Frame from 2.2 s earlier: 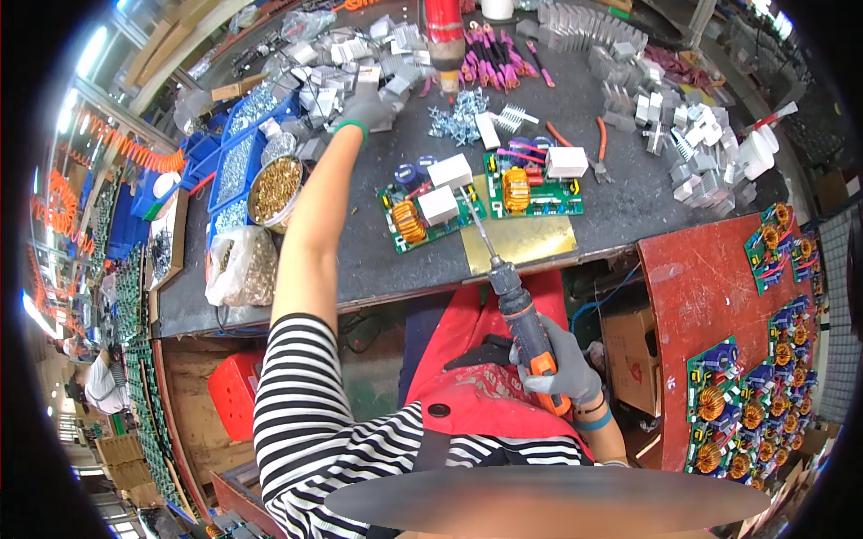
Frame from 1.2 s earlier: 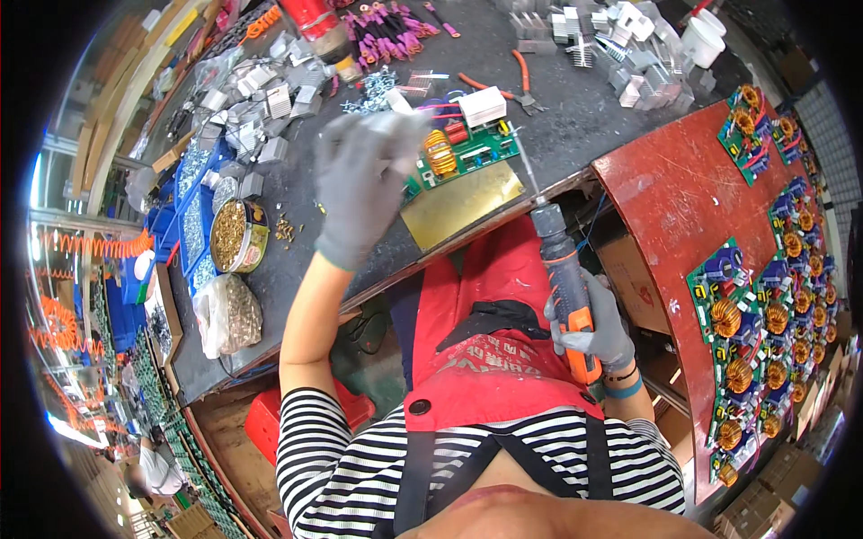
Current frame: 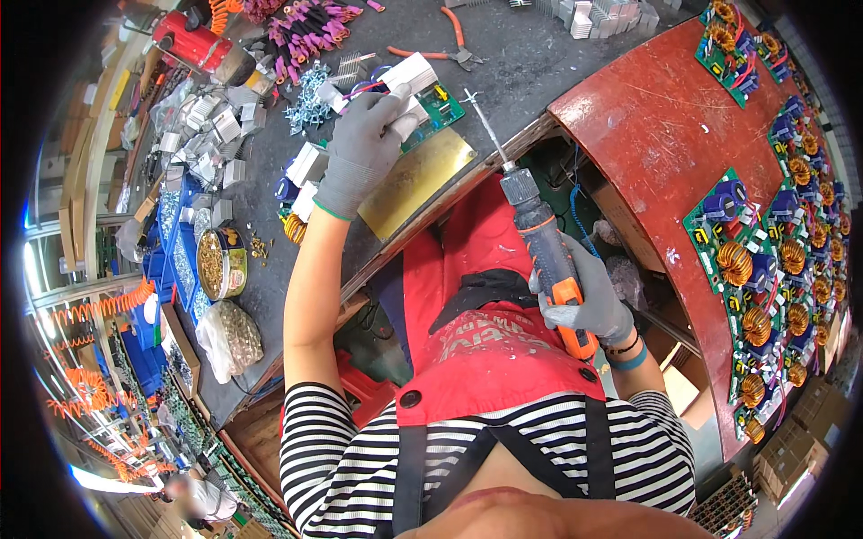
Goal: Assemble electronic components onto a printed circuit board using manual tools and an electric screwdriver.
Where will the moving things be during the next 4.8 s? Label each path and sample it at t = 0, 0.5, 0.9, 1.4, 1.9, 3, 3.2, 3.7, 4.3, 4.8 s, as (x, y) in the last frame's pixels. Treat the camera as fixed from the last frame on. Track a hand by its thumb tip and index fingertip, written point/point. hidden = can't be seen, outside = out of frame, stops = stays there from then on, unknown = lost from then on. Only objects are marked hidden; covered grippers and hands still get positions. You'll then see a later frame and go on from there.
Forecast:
grey and orange electric screwdriver: (545, 247) (544, 244) (532, 249) (502, 246) (498, 243) (498, 243) (498, 241) (502, 241) (497, 241) (501, 262)
left hand: (411, 123)/(405, 89) (410, 132)/(406, 93) (416, 123)/(404, 95) (408, 113)/(408, 90) (405, 116)/(403, 90) (408, 134)/(408, 93) (406, 134)/(405, 91) (408, 132)/(409, 90) (416, 134)/(414, 90) (276, 240)/(268, 236)
right hand: (545, 316)/(539, 238) (549, 311)/(538, 234) (539, 308)/(523, 242) (513, 295)/(494, 246) (512, 289)/(490, 250) (505, 293)/(487, 243) (510, 289)/(490, 244) (541, 270)/(473, 245) (530, 283)/(488, 249) (527, 323)/(496, 262)

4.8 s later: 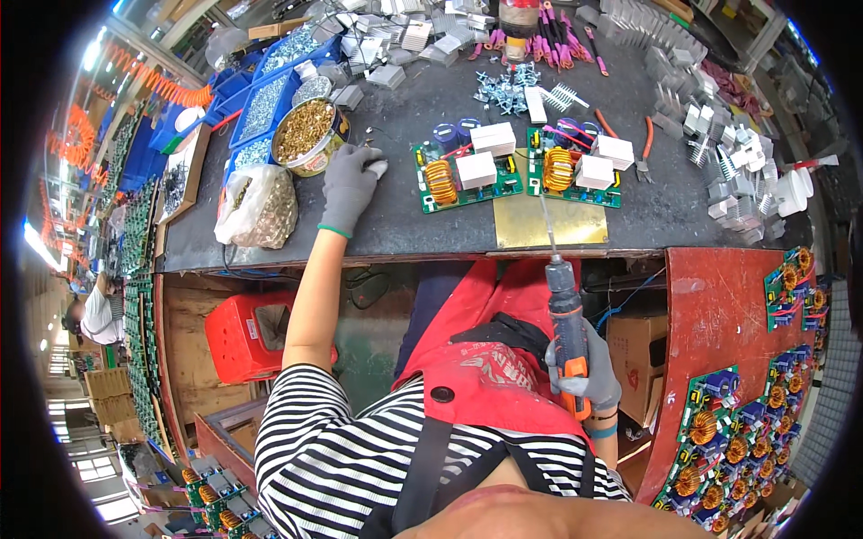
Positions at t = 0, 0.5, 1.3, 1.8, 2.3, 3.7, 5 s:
grey and orange electric screwdriver: (569, 327) (545, 334) (543, 347) (574, 324) (610, 325) (557, 326) (548, 323)
small brass screw: hidden hidden (478, 230) (572, 172) (652, 200) (564, 181) (549, 194)
left hand: (380, 163)/(374, 153) (428, 184)/(430, 174) (471, 231)/(479, 224) (549, 137)/(555, 113) (654, 121)/(664, 100) (501, 181)/(517, 157) (503, 182)/(513, 158)
right hand: (560, 383)/(561, 324) (549, 397)/(536, 329) (546, 408)/(545, 333) (550, 380)/(575, 309) (578, 365)/(612, 314) (532, 376)/(557, 314) (527, 377)/(551, 315)

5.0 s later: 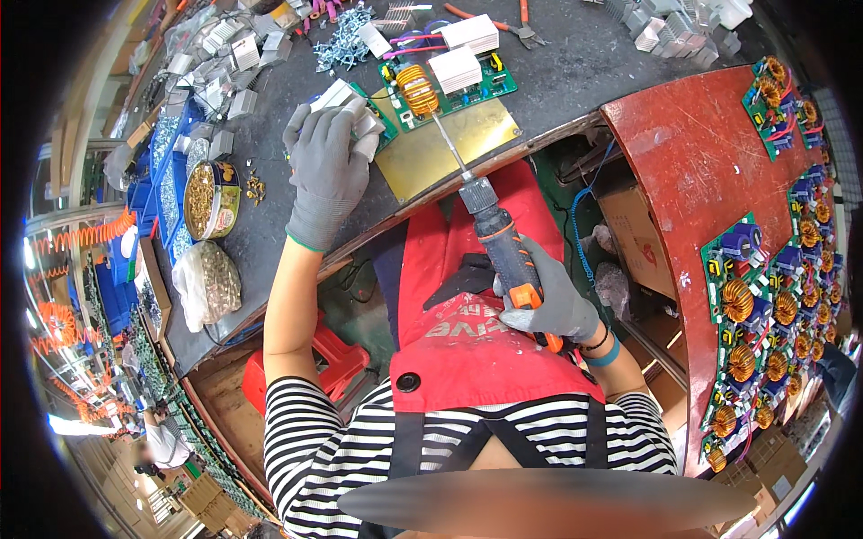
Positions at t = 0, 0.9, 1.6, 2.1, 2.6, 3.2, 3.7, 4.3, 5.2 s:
grey and orange electric screwdriver: (503, 251) (483, 247) (470, 246) (468, 246) (464, 245) (461, 243) (459, 243) (496, 260) (532, 289)
small brass screw: (434, 116) (401, 128) (382, 132) (381, 135) hidden hidden hidden hidden hidden
left hand: (374, 134)/(368, 107) (371, 132)/(366, 95) (366, 133)/(361, 105) (367, 134)/(361, 108) (368, 134)/(362, 108) (367, 135)/(362, 110) (365, 141)/(362, 110) (264, 190)/(256, 187) (394, 167)/(412, 152)
right hand: (505, 318)/(505, 239) (491, 309)/(471, 245) (480, 306)/(460, 247) (479, 306)/(458, 250) (475, 302)/(456, 261) (476, 301)/(455, 259) (474, 298)/(454, 256) (516, 327)/(492, 256) (557, 354)/(524, 278)

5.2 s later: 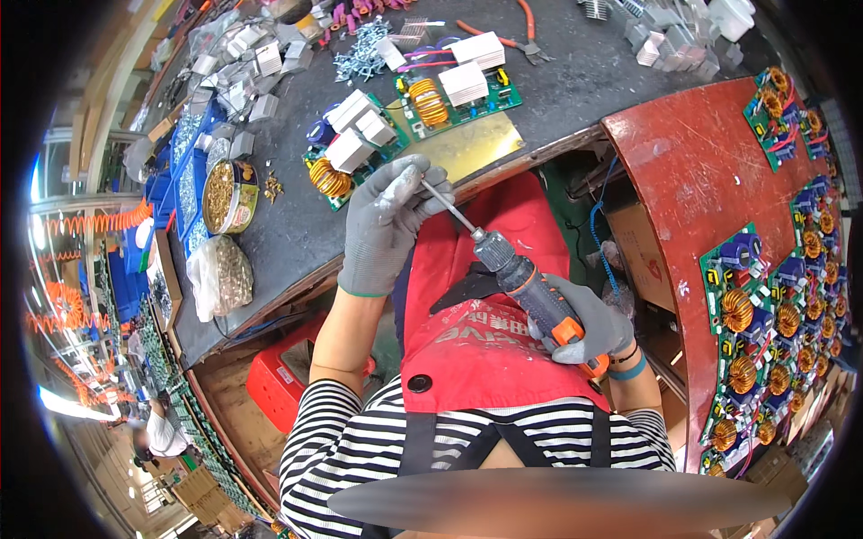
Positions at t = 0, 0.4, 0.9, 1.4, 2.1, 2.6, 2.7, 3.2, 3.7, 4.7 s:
grey and orange electric screwdriver: (533, 296) (543, 295) (589, 251) (618, 254) (590, 250) (584, 253) (583, 253) (576, 252) (566, 243) (551, 232)
small aluminium heat sink: hidden hidden hidden outside (509, 84) (504, 83) stops
small brass screw: (422, 181) (438, 170) (571, 86) (636, 95) (583, 88) (575, 92) (573, 94) (564, 96) (539, 95) (511, 102)
left hand: (405, 174)/(423, 161) (423, 166)/(439, 155) (545, 46)/(523, 18) (592, 20)/outside (496, 91)/(510, 70) (496, 88)/(507, 72) stops
right hand: (555, 360)/(526, 286) (557, 358)/(539, 277) (567, 316)/(583, 239) (590, 309)/(613, 239) (569, 312)/(588, 236) (564, 313)/(583, 238) (562, 314)/(580, 240) (559, 312)/(576, 239) (557, 300)/(563, 227) (548, 284)/(538, 226)

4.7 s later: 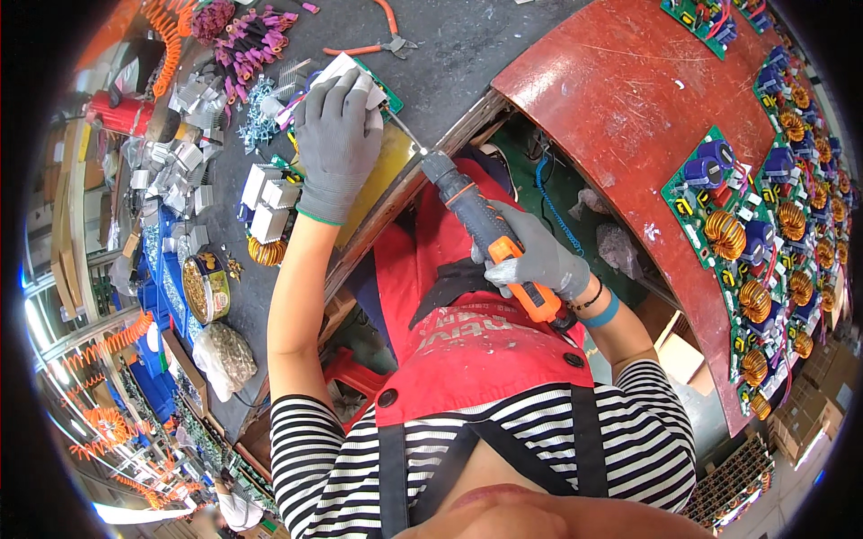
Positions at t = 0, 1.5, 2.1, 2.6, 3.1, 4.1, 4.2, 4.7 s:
grey and orange electric screwdriver: (480, 221) (471, 221) (472, 220) (472, 218) (473, 219) (494, 190) (482, 70) (441, 3)
small aluminium heat sink: (374, 97) (374, 95) (374, 96) (375, 95) (375, 99) (352, 97) stops
left hand: (373, 108)/(366, 81) (372, 106)/(368, 77) (371, 105)/(367, 78) (372, 106)/(365, 80) (368, 120)/(366, 84) (210, 301)/(206, 298) (194, 330)/(193, 328) (207, 320)/(199, 312)
right hand: (491, 277)/(469, 218) (481, 278)/(462, 225) (481, 278)/(463, 224) (488, 275)/(465, 222) (484, 272)/(463, 222) (482, 233)/(472, 172) (467, 77)/(470, 24) (454, 23)/outside

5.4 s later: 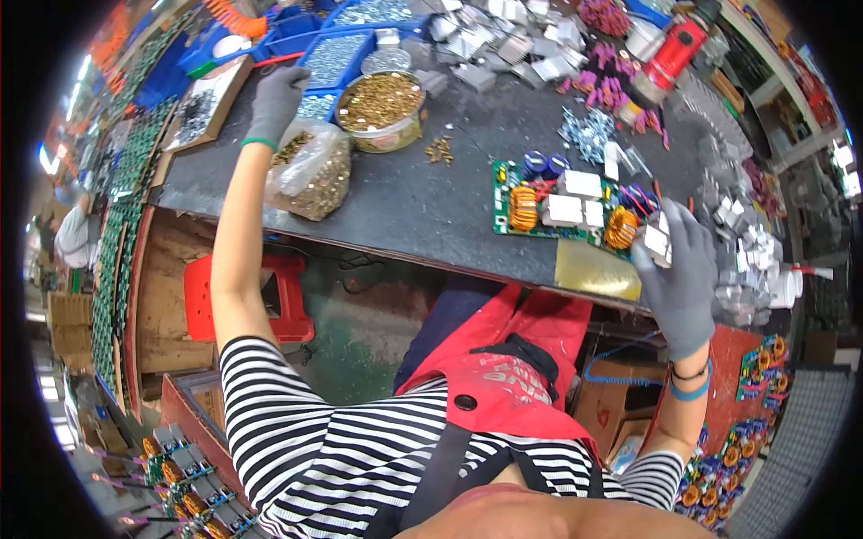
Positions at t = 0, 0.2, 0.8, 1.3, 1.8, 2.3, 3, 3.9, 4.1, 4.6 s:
green circuit board with copper coil: (631, 228) (631, 228) (631, 228) (631, 228) (631, 228) (631, 228) (624, 239) (617, 237) (614, 235) (636, 242)
green circuit board with copper coil: (549, 202) (549, 202) (547, 197) (526, 193) (523, 191) stops
left hand: (312, 81)/(315, 72) (406, 127)/(418, 117) (466, 210)/(478, 188) (462, 212)/(462, 199) (462, 212)/(464, 200) (506, 266)/(515, 254) (575, 244)/(582, 232) (574, 250)/(583, 232) (574, 250)/(583, 231) (570, 140)/(541, 163)
right hand: (646, 248)/(670, 202) (587, 224)/(602, 175) (516, 228)/(507, 188) (496, 222)/(489, 188) (494, 221)/(488, 188) (605, 233)/(619, 185) (612, 262)/(608, 230) (610, 256)/(603, 234) (607, 259)/(600, 229) (707, 196)/(723, 181)

